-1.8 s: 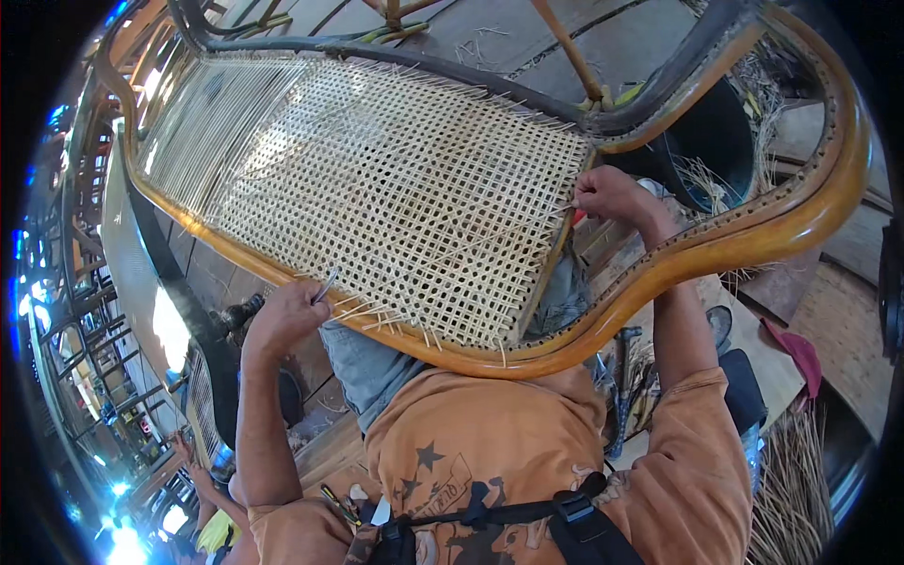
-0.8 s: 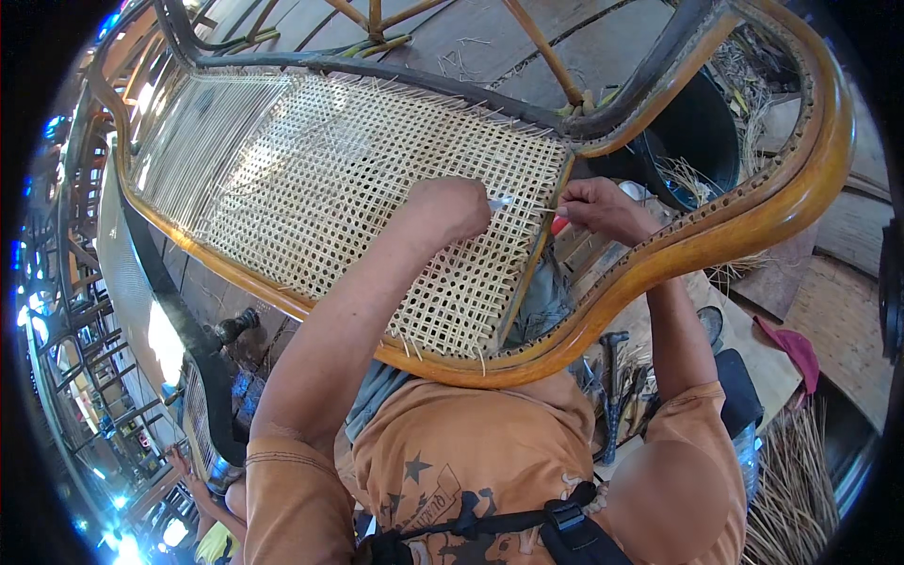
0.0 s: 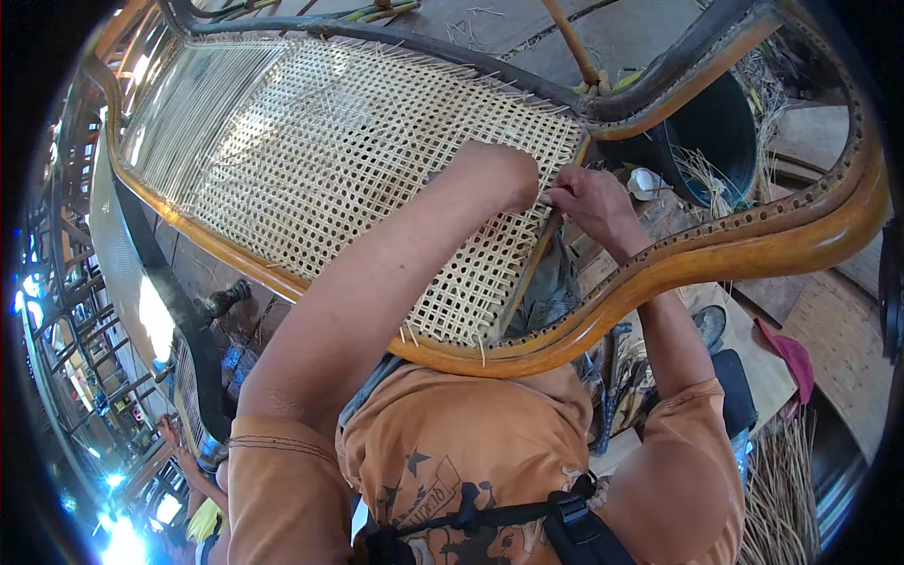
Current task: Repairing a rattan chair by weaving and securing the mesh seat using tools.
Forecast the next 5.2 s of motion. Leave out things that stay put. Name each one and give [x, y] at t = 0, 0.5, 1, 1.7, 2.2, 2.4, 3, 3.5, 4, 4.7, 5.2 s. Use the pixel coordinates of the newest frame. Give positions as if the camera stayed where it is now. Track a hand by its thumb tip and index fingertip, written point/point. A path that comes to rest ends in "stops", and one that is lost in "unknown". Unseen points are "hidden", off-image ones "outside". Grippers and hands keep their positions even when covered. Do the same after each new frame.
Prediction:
small knife with dark wrapped handle: [541, 199] [482, 165] [542, 184] [504, 193] [447, 159] [457, 157] [426, 158] [368, 195] [431, 219] [423, 174] [446, 162]
thin rattan strand: [544, 202] [557, 193] [549, 201] [525, 196] [528, 196] [529, 196] [533, 196] [503, 202] [498, 210] hidden hidden
left hand: [514, 193]/[502, 188] [490, 189]/[461, 182] [524, 200]/[511, 199] [483, 206]/[472, 203] [502, 194]/[504, 186] [505, 199]/[504, 194] [482, 199]/[490, 197] [458, 208]/[440, 202] [418, 220]/[394, 224] [481, 202]/[481, 200] [496, 202]/[497, 200]
right hand: [554, 193]/[563, 194] [569, 188]/[574, 185] [562, 198]/[569, 198] [541, 196]/[552, 203] [554, 198]/[559, 198] [547, 200]/[551, 194] [555, 202]/[543, 192] [556, 200]/[535, 188] [542, 195]/[543, 188] [534, 201]/[542, 203] [546, 203]/[546, 202]

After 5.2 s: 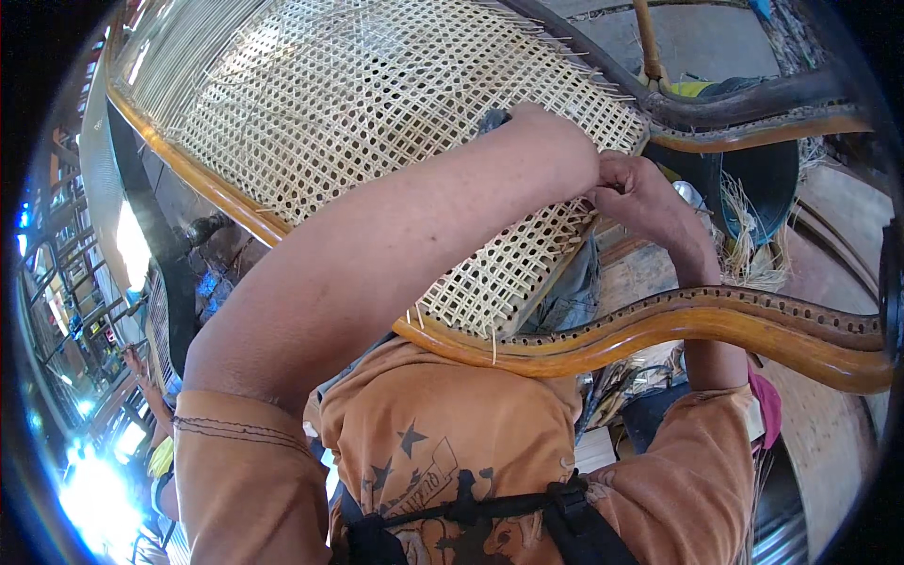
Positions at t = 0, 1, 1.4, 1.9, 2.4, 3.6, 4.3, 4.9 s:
small knife with dark wrapped handle: [494, 121] [484, 117] [480, 116] [514, 113] [497, 125] [441, 200] [470, 209] [328, 256]
thin rattan strand: hidden [571, 190] [578, 188] hidden hidden [585, 161] [639, 197] [609, 186]
left hand: [543, 182]/[542, 179] [535, 185]/[530, 186] [531, 184]/[530, 182] [548, 196]/[559, 186] [551, 191]/[557, 188] [429, 202]/[397, 209] [461, 224]/[442, 216] [329, 276]/[330, 273]
right hand: [592, 195]/[591, 193] [587, 196]/[582, 193] [592, 196]/[589, 194] [595, 201]/[590, 197] [579, 203]/[577, 186] [607, 193]/[601, 181] [675, 209]/[678, 207] [609, 195]/[615, 188]

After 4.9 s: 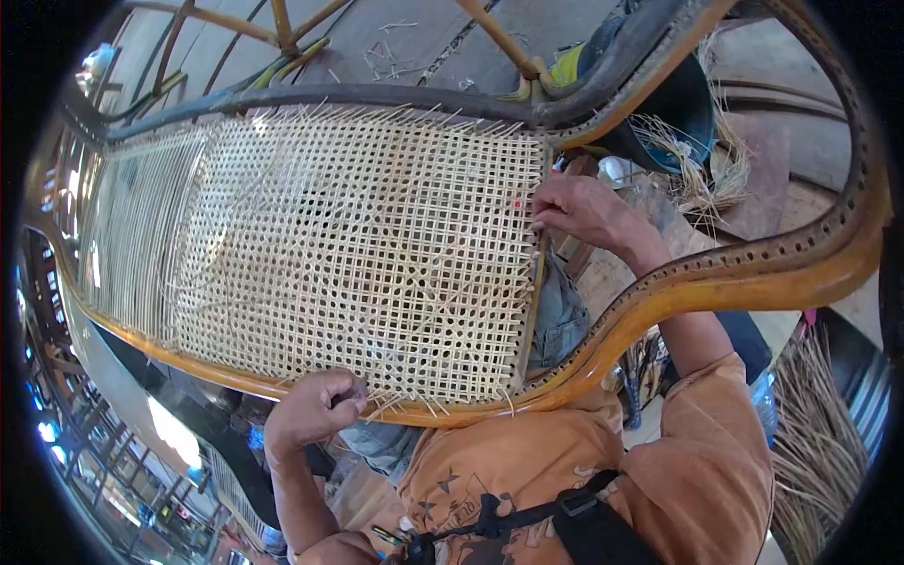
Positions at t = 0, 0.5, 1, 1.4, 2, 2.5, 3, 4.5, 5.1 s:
small knife with dark wrapped handle: [349, 394] [293, 400] [543, 199] [551, 204] [541, 188] [535, 205] [523, 201] [519, 206] [442, 248]
thin rattan strand: [533, 226] [544, 220] hidden hidden hidden [557, 220] [550, 215] hidden hidden
thin wooden glue stick: hidden hidden [630, 174] [630, 174] [629, 175] [637, 180] [572, 210] [614, 199] [654, 188]
left hand: [358, 409]/[358, 406] [304, 389]/[314, 386] [541, 212]/[519, 211] [538, 217]/[528, 210] [547, 204]/[529, 208] [543, 226]/[529, 222] [542, 221]/[532, 224] [517, 218]/[505, 212] [521, 229]/[521, 224]
right hand: [542, 222]/[544, 212] [680, 210]/[675, 206] [637, 172]/[639, 169] [646, 171]/[645, 169] [648, 177]/[643, 171] [660, 184]/[653, 182] [606, 205]/[597, 203] [644, 218]/[635, 206] [679, 208]/[676, 200]

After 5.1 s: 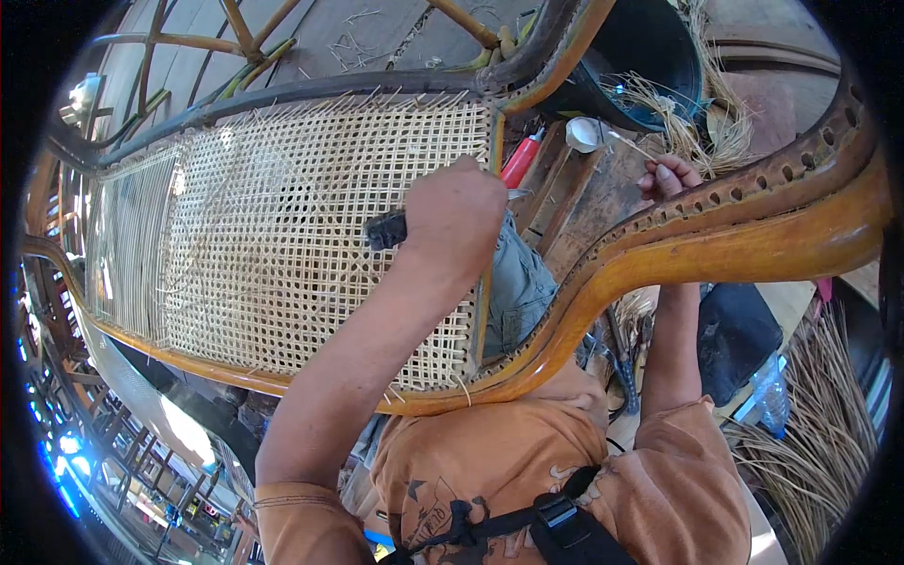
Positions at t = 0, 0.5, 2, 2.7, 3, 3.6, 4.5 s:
small knife with dark wrapped handle: [387, 229] [404, 226] [397, 273] [398, 277] [395, 280] [373, 277] [376, 265]
thin wooden glue stick: [633, 145] [600, 137] hidden hidden hidden hidden hidden
dark metal hammer: hidden hidden hidden hidden hidden [617, 367] [615, 323]
left hand: [471, 201]/[471, 196] [487, 187]/[482, 187] [401, 279]/[385, 294] [395, 287]/[385, 295] [389, 292]/[383, 299] [382, 288]/[373, 296] [385, 276]/[376, 296]
right hand: [664, 166]/[660, 157] [612, 146]/[606, 132] [504, 190]/[500, 182] [510, 191]/[508, 186] [498, 179]/[512, 177] [660, 214]/[661, 202] [625, 293]/[629, 292]

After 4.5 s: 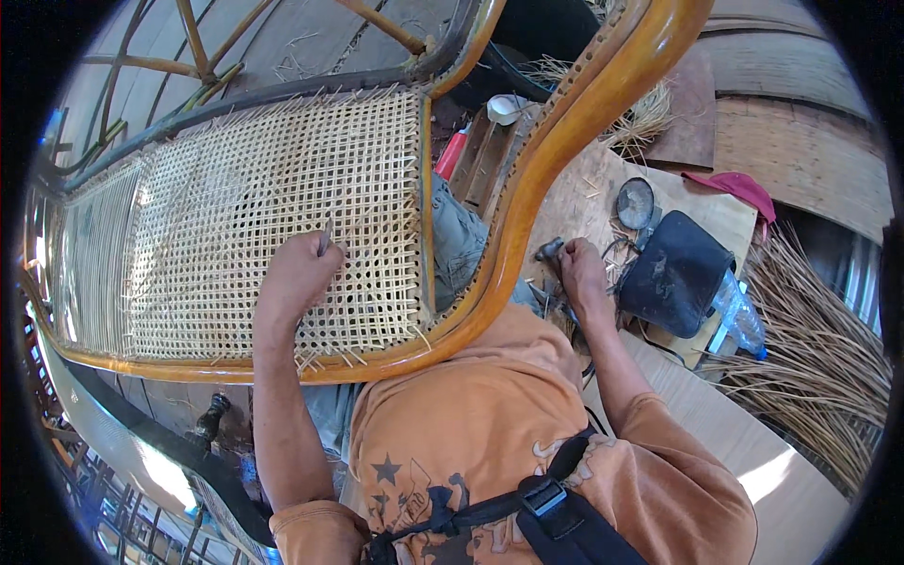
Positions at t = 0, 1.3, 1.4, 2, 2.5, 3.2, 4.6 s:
small knife with dark wrapped handle: [325, 240] [328, 245] [336, 242] [333, 245] [343, 246] hidden [284, 226]
dark metal hammer: [561, 275] [567, 309] stops
left hand: [334, 248]/[327, 270] [335, 253]/[326, 266] [340, 252]/[332, 266] [338, 253]/[332, 268] [342, 258]/[333, 269] [277, 374]/[277, 375] [342, 216]/[348, 209]
right hand: [567, 251]/[571, 252] [534, 199]/[529, 194] [510, 154]/[505, 150] [425, 150]/[425, 148] [427, 157]/[424, 150] [632, 121]/[618, 97] [395, 180]/[401, 170]

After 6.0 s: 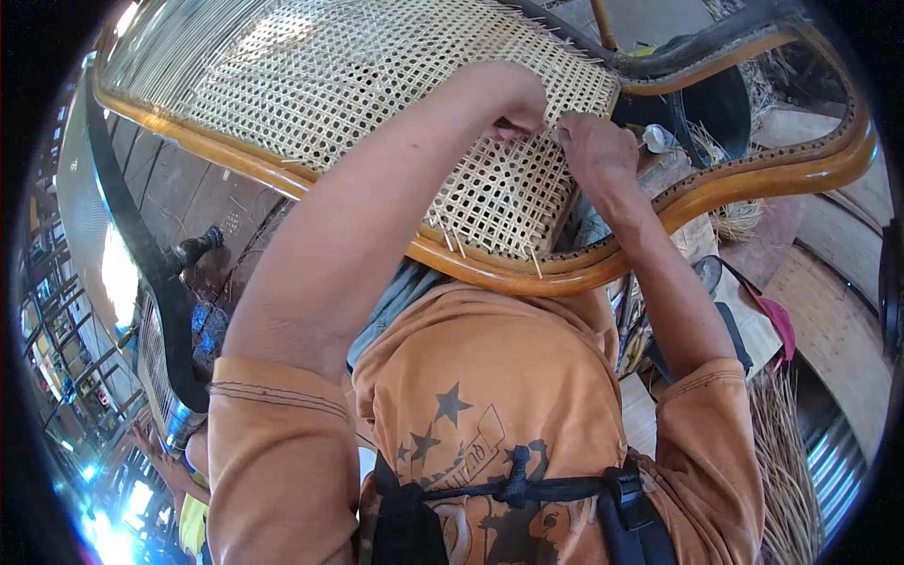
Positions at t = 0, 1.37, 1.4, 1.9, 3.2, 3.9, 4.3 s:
small knife with dark wrapped handle: hidden [445, 117] [446, 114] [396, 96] [443, 98] [379, 91] [468, 113]
left hand: [522, 132]/[517, 136] [514, 138]/[512, 134] [516, 138]/[512, 133] [469, 125]/[468, 120] [504, 131]/[504, 129] [446, 126]/[449, 122] [464, 133]/[448, 140]
right hand: [569, 135]/[569, 136] [561, 144]/[567, 145] [558, 143]/[563, 144] [552, 129]/[547, 123] [547, 135]/[556, 133] [535, 132]/[540, 127] [575, 133]/[572, 126]

